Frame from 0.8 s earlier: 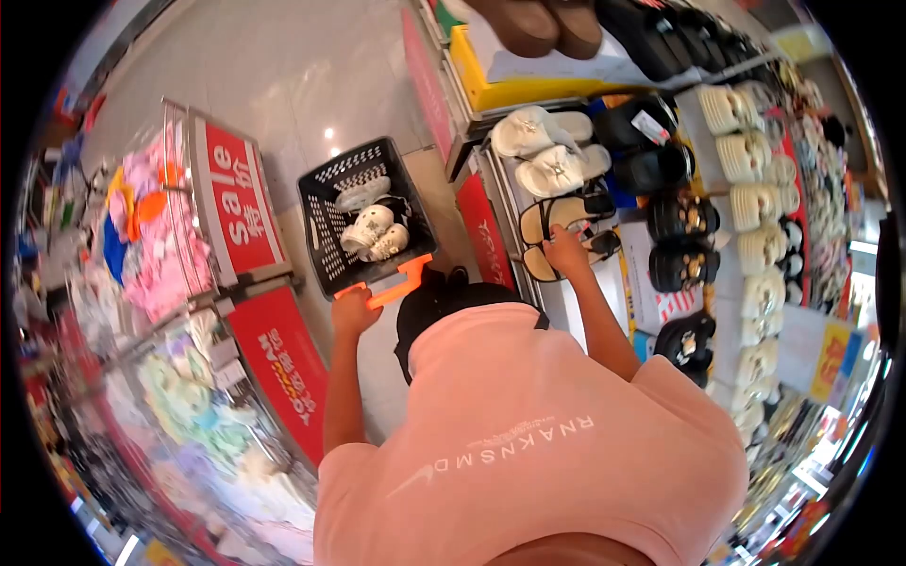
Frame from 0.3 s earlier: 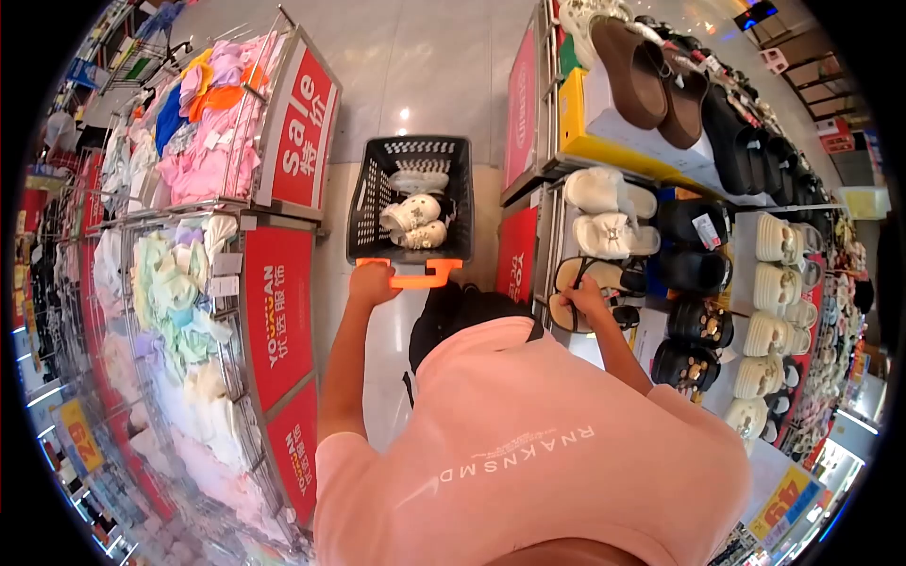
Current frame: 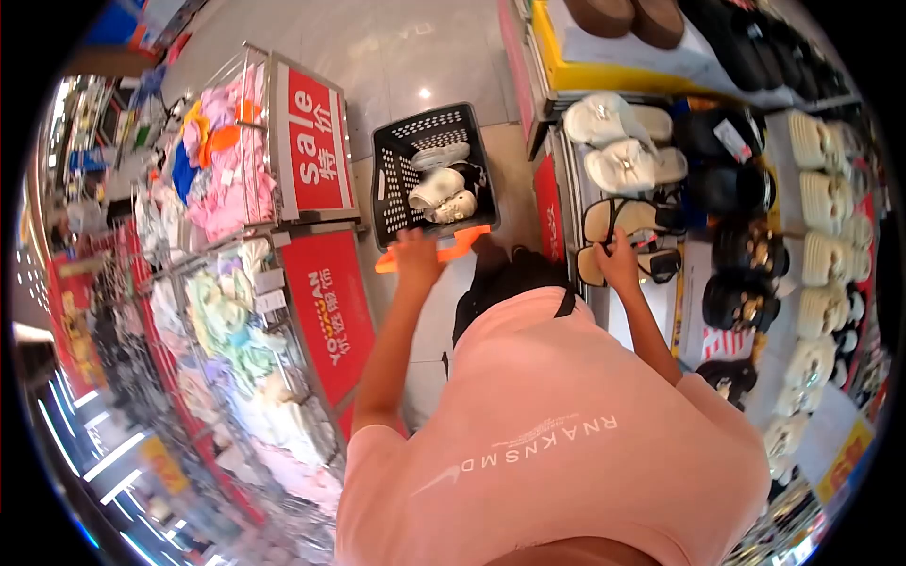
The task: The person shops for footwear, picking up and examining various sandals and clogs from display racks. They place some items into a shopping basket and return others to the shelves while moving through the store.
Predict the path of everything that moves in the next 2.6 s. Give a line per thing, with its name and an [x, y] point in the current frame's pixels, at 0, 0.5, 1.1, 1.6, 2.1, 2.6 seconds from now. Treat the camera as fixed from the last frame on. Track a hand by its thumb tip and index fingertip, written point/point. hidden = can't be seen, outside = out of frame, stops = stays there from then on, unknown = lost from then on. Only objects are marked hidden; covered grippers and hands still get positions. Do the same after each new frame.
pair of beige sandals with black straps: [628, 241] [623, 250] [602, 246] [587, 223] [506, 217] [436, 216]
left hand: [444, 258]/[434, 237] [579, 227]/[574, 236] [558, 220]/[551, 230] [538, 176]/[526, 186] [426, 194]/[426, 205] [336, 240]/[349, 248]
right hand: [596, 245]/[606, 236] [675, 226]/[676, 225] [652, 234]/[655, 231] [661, 232]/[659, 225] [593, 188]/[584, 188] [525, 155]/[527, 130]

